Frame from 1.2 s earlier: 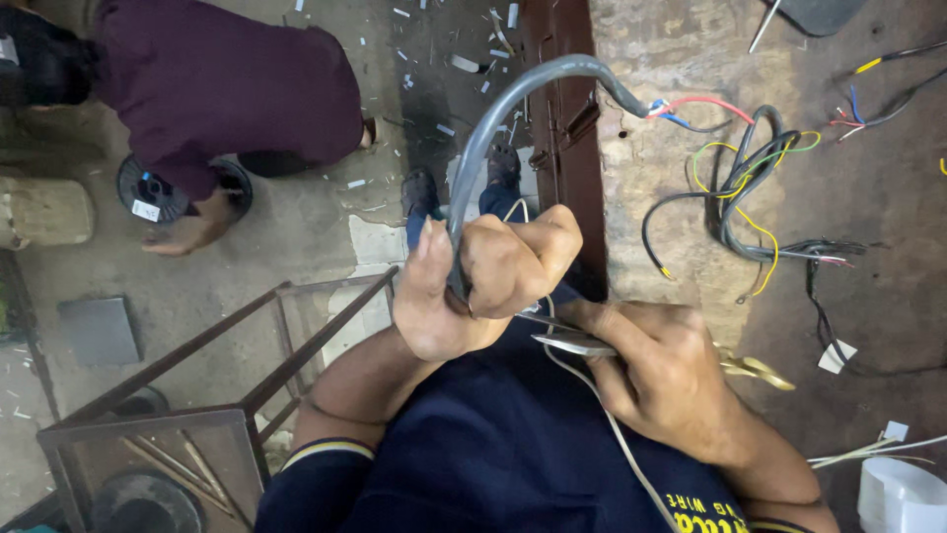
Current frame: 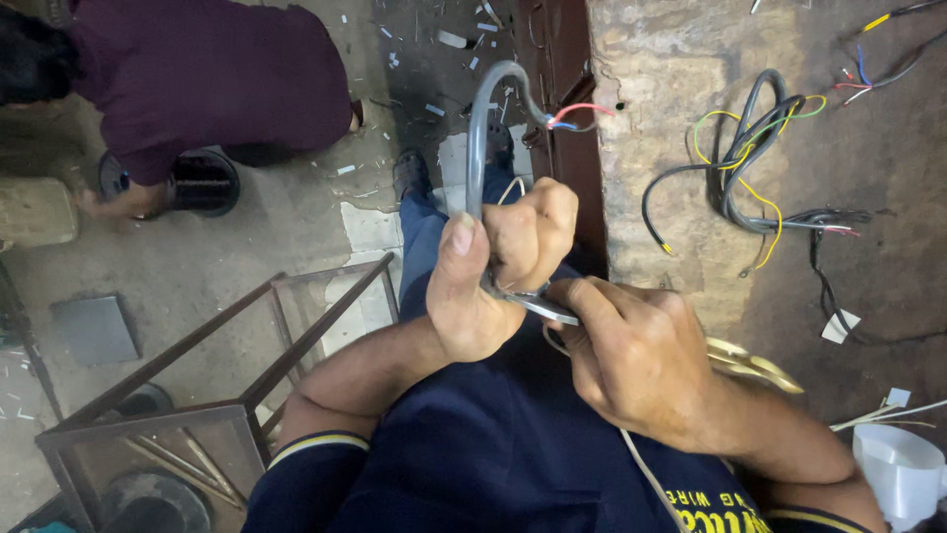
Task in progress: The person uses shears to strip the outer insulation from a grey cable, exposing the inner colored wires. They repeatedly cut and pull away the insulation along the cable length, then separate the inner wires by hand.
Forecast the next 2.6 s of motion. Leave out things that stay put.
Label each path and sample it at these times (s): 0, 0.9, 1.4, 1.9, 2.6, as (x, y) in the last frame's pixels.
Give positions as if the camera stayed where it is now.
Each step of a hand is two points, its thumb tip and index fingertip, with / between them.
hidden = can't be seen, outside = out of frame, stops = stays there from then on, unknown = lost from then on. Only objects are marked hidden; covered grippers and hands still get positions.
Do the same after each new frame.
thick grey multicore cable: (478, 133) (441, 101) (509, 127) (522, 141) (465, 108)
brass-handled shears: (629, 335) (608, 313) (641, 328) (648, 330) (602, 311)
left hand: (450, 225)/(497, 280) (417, 258)/(477, 310) (471, 256)/(497, 314) (493, 267)/(507, 311) (405, 271)/(480, 300)
right hand: (563, 325)/(558, 296) (558, 324)/(557, 295) (578, 338)/(568, 302) (579, 339)/(583, 295) (550, 315)/(555, 286)

